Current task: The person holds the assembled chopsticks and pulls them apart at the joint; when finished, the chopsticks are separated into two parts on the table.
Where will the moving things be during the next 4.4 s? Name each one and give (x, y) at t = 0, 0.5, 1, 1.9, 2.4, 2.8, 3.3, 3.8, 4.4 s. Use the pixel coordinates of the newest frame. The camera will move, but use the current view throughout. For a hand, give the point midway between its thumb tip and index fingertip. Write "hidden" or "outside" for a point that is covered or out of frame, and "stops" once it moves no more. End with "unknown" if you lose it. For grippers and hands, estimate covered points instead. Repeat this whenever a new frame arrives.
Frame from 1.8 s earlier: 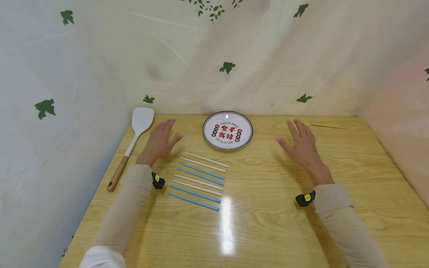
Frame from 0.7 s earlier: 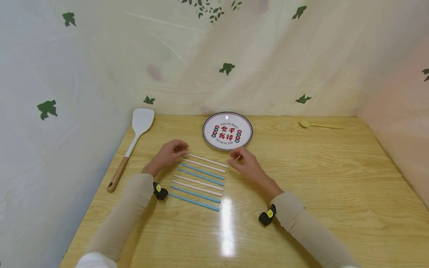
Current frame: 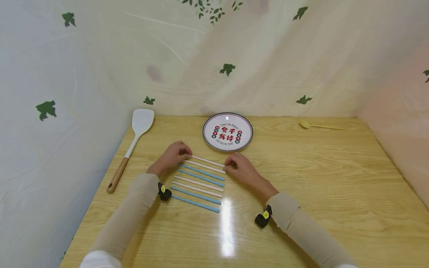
pink chopstick tip half: (196, 157) (197, 156) (206, 157) (217, 159) (218, 157) (209, 150) (198, 141) (229, 139) (260, 148)
pink chopstick handle half: (218, 164) (220, 161) (227, 158) (225, 159) (227, 157) (255, 154) (289, 149) (295, 143) (287, 145)
left hand: (192, 156) (192, 153) (206, 157) (217, 159) (219, 158) unknown
right hand: (225, 166) (227, 162) (231, 157) (226, 160) (229, 159) unknown

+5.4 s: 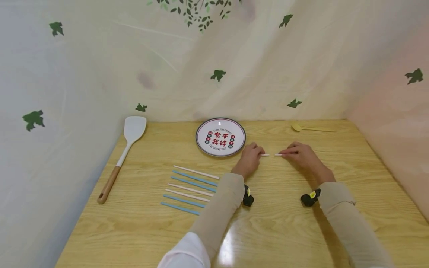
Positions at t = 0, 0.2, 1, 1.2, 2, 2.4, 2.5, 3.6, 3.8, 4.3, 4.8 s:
left hand: (263, 154) (262, 154) (263, 154) (262, 154) (273, 143) (246, 139) (240, 140) (183, 158) (181, 164) (183, 166) (186, 162)
right hand: (283, 155) (283, 155) (283, 155) (282, 154) (282, 145) (267, 144) (264, 145) (222, 163) (218, 167) (215, 176) (218, 172)

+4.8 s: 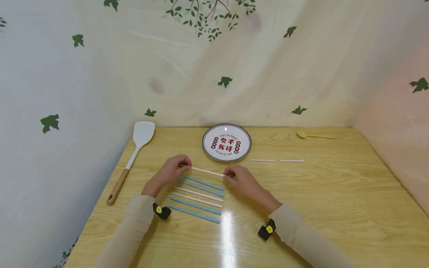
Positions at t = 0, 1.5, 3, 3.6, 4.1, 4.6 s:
pink chopstick tip half: (196, 169) (216, 167) (222, 169) (222, 170) (177, 154) (193, 159)
pink chopstick handle half: (219, 175) (225, 166) (235, 169) (236, 170) (284, 158) (290, 161)
left hand: (192, 166) (217, 167) (222, 169) (222, 170) (179, 158) (194, 161)
right hand: (224, 176) (226, 169) (235, 170) (238, 171) (284, 162) (293, 163)

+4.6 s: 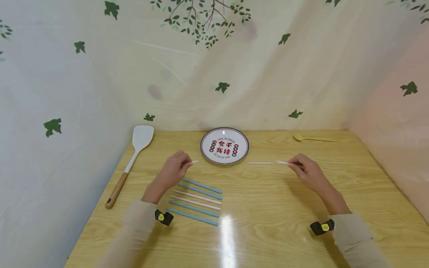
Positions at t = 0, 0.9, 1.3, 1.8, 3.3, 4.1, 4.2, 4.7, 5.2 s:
pink chopstick tip half: (192, 162) (250, 170) (260, 170) (267, 167) (268, 164) (262, 166) stops
pink chopstick handle half: (285, 163) (294, 167) (292, 167) (290, 168) (287, 165) (291, 167) stops
left hand: (193, 164) (248, 170) (258, 171) (264, 168) (264, 166) (266, 163) (265, 164) (233, 167) (191, 169)
right hand: (289, 165) (297, 167) (296, 168) (292, 169) (290, 167) (282, 162) (278, 162) (259, 168) (241, 175)

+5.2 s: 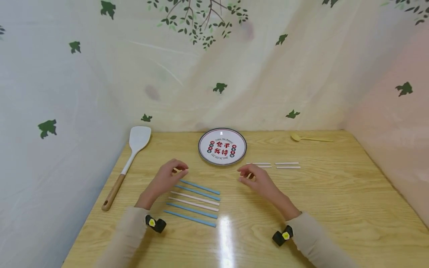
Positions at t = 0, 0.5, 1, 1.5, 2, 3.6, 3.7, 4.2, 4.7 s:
blue chopstick tip half: (188, 183) (188, 183) (188, 183) (189, 180) (202, 175) hidden (173, 164) (199, 166) (237, 175)
blue chopstick handle half: (210, 191) (210, 191) (210, 190) (212, 187) (222, 177) (267, 164) (270, 164) (282, 166) (294, 167)
left hand: (189, 170) (181, 176) (183, 180) (184, 177) (200, 175) unknown
right hand: (239, 175) (223, 187) (217, 193) (219, 189) (226, 176) (262, 165) (269, 166) (283, 167) (294, 167)

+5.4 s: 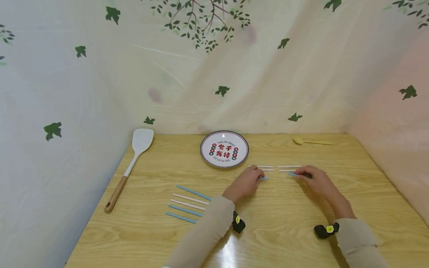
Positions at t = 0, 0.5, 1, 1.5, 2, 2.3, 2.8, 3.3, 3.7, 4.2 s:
blue chopstick tip half: (262, 179) (268, 176) (269, 175) (270, 175) (270, 175) (271, 175) (263, 176) stops
left hand: (263, 178) (266, 175) (267, 175) (267, 175) (267, 175) (268, 173) (266, 173) (236, 181) (206, 180) (187, 182)
right hand: (296, 175) (292, 177) (290, 177) (290, 177) (289, 176) (290, 174) (283, 169) (262, 171) (246, 178) (224, 190)

